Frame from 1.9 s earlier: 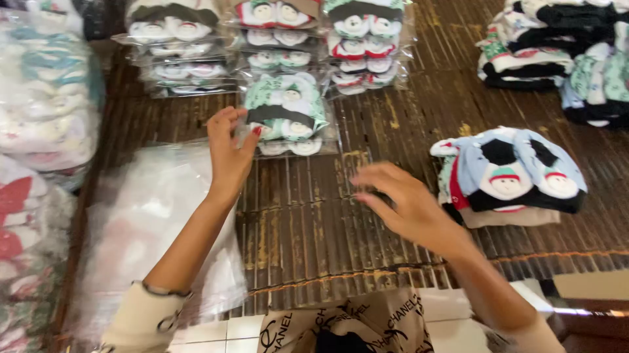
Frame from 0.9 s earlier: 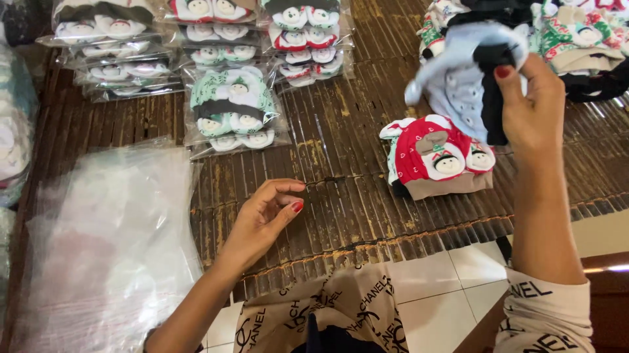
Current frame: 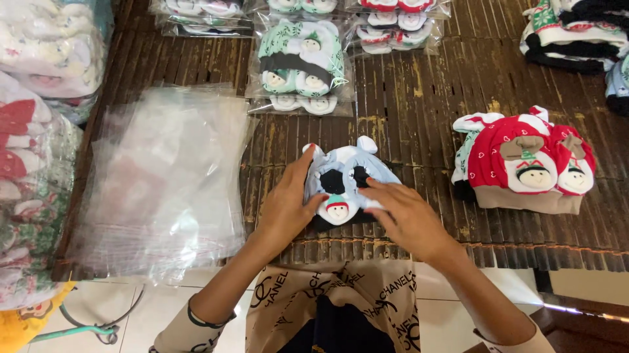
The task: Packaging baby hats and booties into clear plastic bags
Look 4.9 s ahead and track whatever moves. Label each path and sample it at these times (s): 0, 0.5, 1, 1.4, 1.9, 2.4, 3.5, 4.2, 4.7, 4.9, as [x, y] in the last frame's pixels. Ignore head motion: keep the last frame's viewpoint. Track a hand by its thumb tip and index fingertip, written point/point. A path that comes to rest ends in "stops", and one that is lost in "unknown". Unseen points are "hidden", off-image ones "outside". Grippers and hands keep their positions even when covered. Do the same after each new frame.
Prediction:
light blue snowman bootie: [332, 193] [331, 187] [330, 189] [413, 163] [384, 207] hidden [334, 218] [339, 222] [346, 226] [346, 226]
light blue snowman bootie: [368, 186] [406, 151] [407, 159] [407, 159] [407, 159] [407, 159] [407, 159] [405, 160] [358, 213] [362, 210]
left hand: [323, 197]/[311, 147] [303, 171]/[306, 156] [299, 179]/[304, 168] [338, 223]/[342, 206] [338, 185]/[338, 182] [339, 201]/[344, 197] [323, 212]/[327, 205] [351, 203]/[355, 192] [348, 180]/[347, 180] [355, 186]/[357, 182]
right hand: [372, 210]/[361, 191] [412, 187]/[407, 162] [353, 206]/[340, 193] [465, 161]/[439, 162] [373, 255]/[378, 214] [336, 225]/[337, 215] [344, 231]/[337, 224] [424, 170]/[418, 160] [363, 232]/[350, 222] [358, 224]/[342, 213]

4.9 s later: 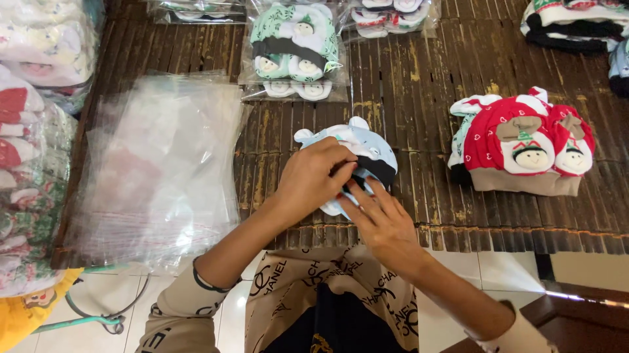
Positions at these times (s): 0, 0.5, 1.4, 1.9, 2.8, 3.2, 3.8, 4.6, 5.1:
light blue snowman bootie: [358, 193] [368, 187] [375, 194] [375, 194] [375, 194] [369, 196] [368, 192] [371, 199] [370, 202]
left hand: [351, 169]/[352, 165] [356, 178]/[357, 175] [324, 185]/[331, 182] [318, 201]/[323, 193] [319, 198]/[325, 186] [354, 193]/[374, 169] [355, 186]/[374, 169] [327, 182]/[349, 169] [208, 186]/[199, 165]
right hand: [354, 208]/[338, 197] [362, 217]/[358, 192] [408, 199]/[400, 192] [339, 215]/[341, 216] [347, 221]/[342, 215] [372, 203]/[372, 195] [376, 196]/[368, 187] [400, 199]/[390, 181] [369, 212]/[365, 182]

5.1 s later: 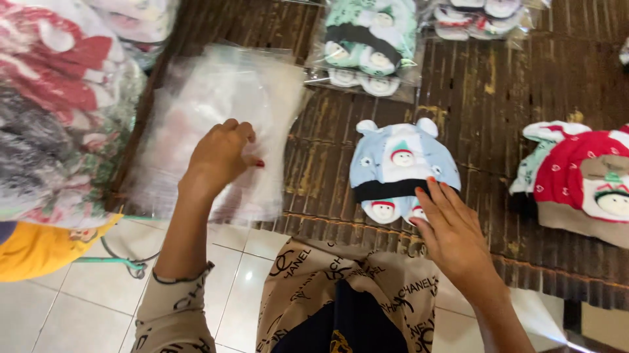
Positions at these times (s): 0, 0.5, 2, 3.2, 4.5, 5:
light blue baby hat with black brim: [404, 162] [403, 163] [418, 177] [430, 185] [424, 203] [427, 185]
light blue snowman bootie: [381, 208] [381, 208] [392, 224] hidden hidden hidden
light blue snowman bootie: [418, 213] [415, 213] [443, 226] [449, 228] [455, 239] [441, 229]
clear plastic bag: [224, 137] [291, 163] [351, 110] [350, 139] [365, 147] [371, 154]
left hand: [255, 166]/[250, 144] [325, 136]/[328, 134] [350, 171]/[356, 180] [390, 173]/[390, 164] [398, 172]/[422, 145] [411, 189]/[429, 159]
right hand: [414, 223]/[416, 191] [375, 223]/[381, 164] [443, 193]/[459, 161] [435, 225]/[437, 201] [445, 228]/[434, 207] [435, 213]/[434, 196]

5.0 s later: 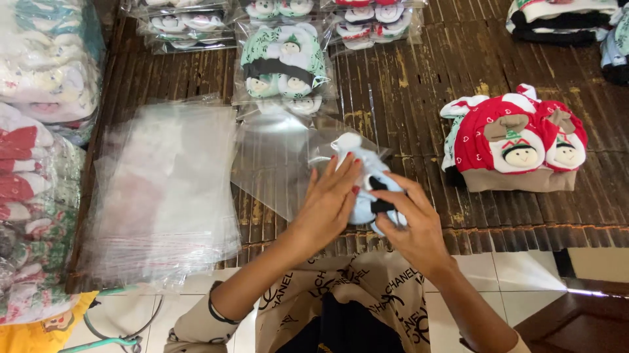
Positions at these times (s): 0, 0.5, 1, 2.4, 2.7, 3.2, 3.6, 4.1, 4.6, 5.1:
light blue baby hat with black brim: [360, 186] [355, 185] [359, 188] [359, 169] [359, 179] [355, 181] [335, 202] [335, 193] [314, 159] [317, 171]
light blue snowman bootie: hidden hidden [362, 239] hidden hidden hidden hidden hidden [323, 196] [320, 215]
light blue snowman bootie: [387, 223] [384, 226] [392, 230] [379, 209] [393, 222] hidden hidden hidden hidden [350, 198]
clear plastic bag: [307, 171] [317, 167] [329, 165] [342, 150] [335, 160] [328, 171] [313, 187] [323, 178] [320, 176] [327, 191]
left hand: [351, 194]/[359, 162] [374, 217]/[366, 168] [344, 251]/[374, 218] [365, 215]/[369, 182] [366, 233]/[377, 209] [377, 227]/[387, 201] [383, 221]/[392, 182] [390, 233]/[414, 206] [389, 232]/[412, 201] [363, 252]/[372, 226]
right hand: [379, 209]/[373, 194] [378, 220]/[378, 190] [403, 210]/[395, 177] [372, 229]/[373, 198] [390, 242]/[404, 236] [387, 235]/[381, 224] [371, 267]/[364, 238] [354, 230]/[342, 201] [338, 195]/[322, 161] [334, 242]/[320, 209]

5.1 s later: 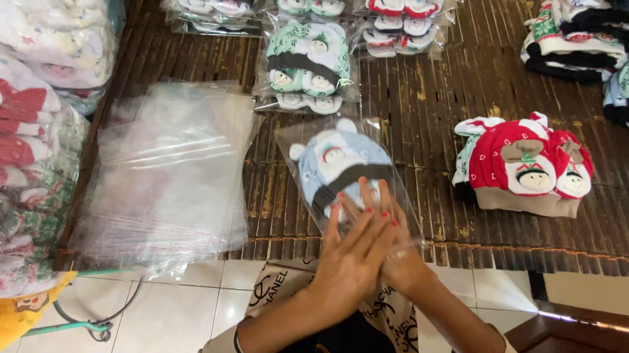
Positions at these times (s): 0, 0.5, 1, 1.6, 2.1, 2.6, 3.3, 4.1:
light blue baby hat with black brim: [341, 165] [347, 164] [346, 162] [347, 158] [353, 160] [352, 155] [359, 55] [324, 24]
light blue snowman bootie: [338, 209] [338, 205] [336, 200] [335, 194] [335, 197] [340, 193] [327, 108] [300, 60]
light blue snowman bootie: [371, 196] [370, 198] [367, 193] [368, 188] [367, 197] [374, 190] [368, 113] [330, 67]
clear plastic bag: [349, 186] [355, 188] [349, 192] [349, 175] [352, 169] [349, 166] [353, 73] [322, 40]
left hand: [376, 250]/[390, 226] [375, 290]/[378, 227] [317, 220]/[293, 177] [304, 208]/[289, 166] [300, 215]/[295, 173] [311, 184]/[285, 153] [307, 85]/[300, 49] [287, 44]/[282, 7]
right hand: [349, 237]/[341, 203] [354, 269]/[358, 218] [414, 190]/[407, 195] [417, 185]/[409, 191] [410, 205]/[407, 208] [406, 186]/[408, 175] [399, 113]/[411, 81] [388, 145]/[382, 120]

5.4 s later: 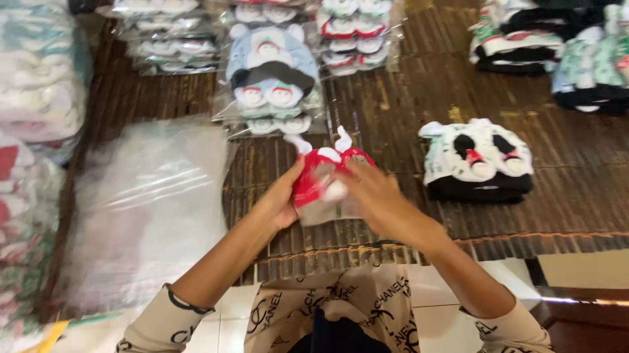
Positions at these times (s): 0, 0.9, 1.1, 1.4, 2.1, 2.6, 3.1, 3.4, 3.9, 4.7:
red baby hat with tan brim: [332, 184] [325, 195] [326, 194] [324, 196] [320, 195] [325, 187] stops
red snowman bootie: [322, 180] [310, 193] [312, 196] [311, 198] [365, 177] [333, 221] [337, 212] [319, 232] [322, 229] [316, 235]
red snowman bootie: [362, 169] [352, 183] [361, 168] [384, 165] [385, 168] stops
left hand: [301, 154]/[316, 162] [303, 218]/[311, 201] [304, 233]/[310, 209] [303, 245]/[301, 227] [297, 232]/[304, 224] [304, 203]/[304, 198] [304, 219]/[306, 216] [306, 224]/[304, 225] [302, 226]/[305, 220] [304, 224]/[311, 218]
right hand: [346, 209]/[330, 177] [351, 218]/[343, 186] [376, 184]/[363, 173] [370, 192]/[371, 175] [398, 162]/[385, 164] [339, 234]/[335, 223] [342, 214]/[340, 204] [315, 246]/[316, 227] [346, 237]/[332, 218] [342, 236]/[323, 229]

